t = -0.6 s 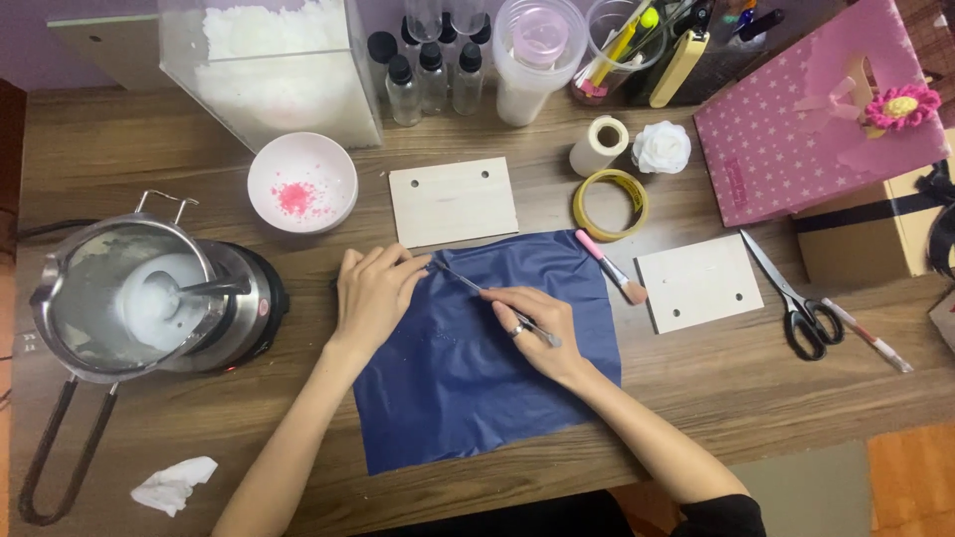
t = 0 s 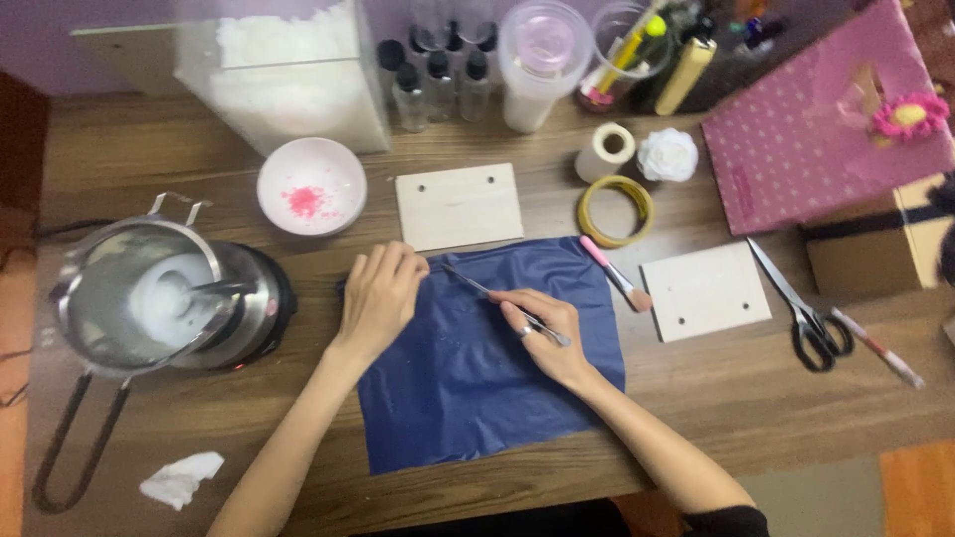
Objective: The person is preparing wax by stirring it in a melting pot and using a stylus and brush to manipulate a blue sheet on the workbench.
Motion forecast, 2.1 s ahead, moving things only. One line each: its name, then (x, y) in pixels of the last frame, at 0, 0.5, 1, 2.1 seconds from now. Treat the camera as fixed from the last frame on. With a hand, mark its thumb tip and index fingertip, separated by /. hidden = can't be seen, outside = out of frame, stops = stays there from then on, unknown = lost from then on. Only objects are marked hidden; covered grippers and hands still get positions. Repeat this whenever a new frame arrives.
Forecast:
thin metal stylus tool: (504, 304) (502, 307) (506, 305) (525, 311)
left hand: (424, 269)/(421, 271) (86, 316)/(87, 329) (64, 297)/(76, 303) (352, 376)/(368, 364)

